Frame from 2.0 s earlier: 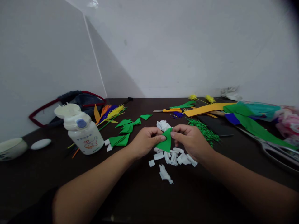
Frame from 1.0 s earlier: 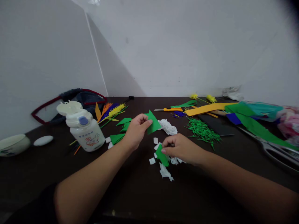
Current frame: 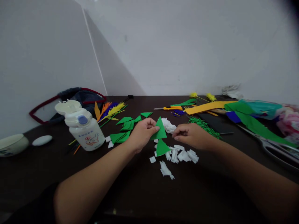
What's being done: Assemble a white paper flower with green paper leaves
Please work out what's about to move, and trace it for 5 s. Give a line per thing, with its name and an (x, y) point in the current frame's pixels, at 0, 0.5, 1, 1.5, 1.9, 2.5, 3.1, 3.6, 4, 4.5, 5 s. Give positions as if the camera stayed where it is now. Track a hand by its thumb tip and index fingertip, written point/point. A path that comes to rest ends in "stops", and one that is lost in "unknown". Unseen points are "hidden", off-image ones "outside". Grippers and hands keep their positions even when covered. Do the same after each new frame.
green paper triangle: (160, 130) (161, 132) (161, 134) (164, 141) (164, 151) stops
small white paper strip: hidden hidden (178, 147) (175, 141) (176, 139) (171, 139) stops
left hand: (160, 127)/(157, 128) (161, 130)/(159, 131) (161, 132)/(160, 133) (163, 139)/(167, 139) (161, 149)/(170, 151) (172, 141)/(169, 143) (171, 137)/(169, 141) (171, 138)/(169, 140) (171, 138)/(169, 141) stops
right hand: (177, 137)/(174, 139) (182, 145)/(181, 148) (182, 145)/(181, 148) (178, 138)/(178, 141) (177, 137)/(177, 140) (173, 138)/(174, 141) (172, 140)/(173, 139) (174, 138)/(172, 137) (175, 139)/(173, 139) stops

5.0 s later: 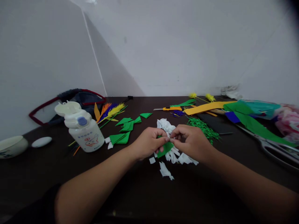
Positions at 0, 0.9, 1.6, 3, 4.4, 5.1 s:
left hand: (170, 139)/(168, 144) (167, 141)/(168, 143) (169, 141)/(170, 142) (168, 141)/(168, 141) (164, 141)/(167, 141) (169, 139)/(167, 140)
right hand: (174, 140)/(173, 140) (185, 142)/(182, 145) (174, 140)/(173, 141) (176, 142)/(174, 144) (175, 143)/(172, 145) (174, 141)/(170, 141)

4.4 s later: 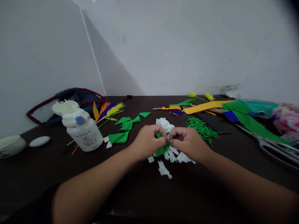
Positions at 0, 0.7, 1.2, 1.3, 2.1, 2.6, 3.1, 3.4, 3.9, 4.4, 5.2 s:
left hand: (163, 140)/(166, 140) (167, 138)/(166, 139) (164, 139)/(165, 140) (163, 140)/(166, 141) (165, 140)/(167, 141) (164, 143)/(166, 144) (164, 142)/(166, 143) (164, 143)/(166, 144) (164, 143)/(166, 143) (170, 140)/(168, 141) (163, 139)/(166, 140)

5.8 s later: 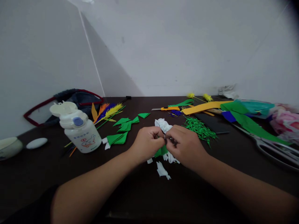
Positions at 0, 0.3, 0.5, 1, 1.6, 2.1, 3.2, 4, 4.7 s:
small white paper strip: (166, 137) (166, 137) (166, 137) (166, 138) (167, 137) (166, 136) (166, 136) (160, 147) (160, 147)
left hand: (161, 141)/(162, 143) (162, 141)/(164, 143) (163, 140)/(163, 142) (162, 142)/(164, 144) (163, 139)/(163, 140) (165, 138)/(164, 139) (164, 141)/(164, 141) (155, 138)/(158, 138) (168, 132)/(166, 136)
right hand: (170, 139)/(168, 143) (171, 140)/(170, 142) (171, 139)/(169, 141) (172, 140)/(170, 142) (176, 134)/(175, 135) (170, 140)/(169, 140) (170, 138)/(169, 141) (172, 135)/(173, 136) (170, 137)/(169, 135)

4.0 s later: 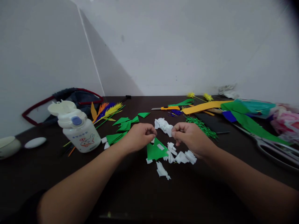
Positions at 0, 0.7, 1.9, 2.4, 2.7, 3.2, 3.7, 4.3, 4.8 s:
green paper triangle: (155, 149) (155, 149) (155, 149) (155, 150) (156, 147) (160, 129) (165, 125) (164, 128) (153, 125)
left hand: (155, 138)/(158, 137) (168, 132)/(166, 136) (166, 134)/(169, 137) (153, 156)/(156, 144) (152, 150)/(152, 149) (160, 132)/(154, 133) (166, 132)/(160, 133) (171, 137)/(162, 132) (159, 130)/(153, 128)
right hand: (172, 134)/(173, 136) (170, 136)/(169, 135) (169, 133)/(167, 134) (175, 127)/(174, 133) (173, 131)/(171, 135) (172, 130)/(177, 142) (166, 135)/(174, 144) (165, 135)/(174, 141) unknown

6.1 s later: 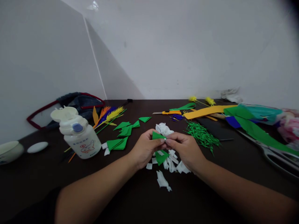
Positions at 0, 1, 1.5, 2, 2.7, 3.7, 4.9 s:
green paper triangle: (158, 136) (162, 142) (162, 144) (162, 146) (159, 139) (161, 138) (163, 141)
left hand: (166, 140)/(161, 138) (164, 144)/(165, 152) (166, 145)/(166, 155) (171, 149)/(169, 156) (166, 140)/(169, 146) (164, 137)/(168, 141) (167, 146)/(170, 144)
right hand: (167, 141)/(165, 141) (169, 141)/(166, 144) (169, 145)/(169, 144) (168, 150)/(172, 148) (169, 141)/(164, 139) (175, 142)/(173, 143) (172, 143)/(167, 144)

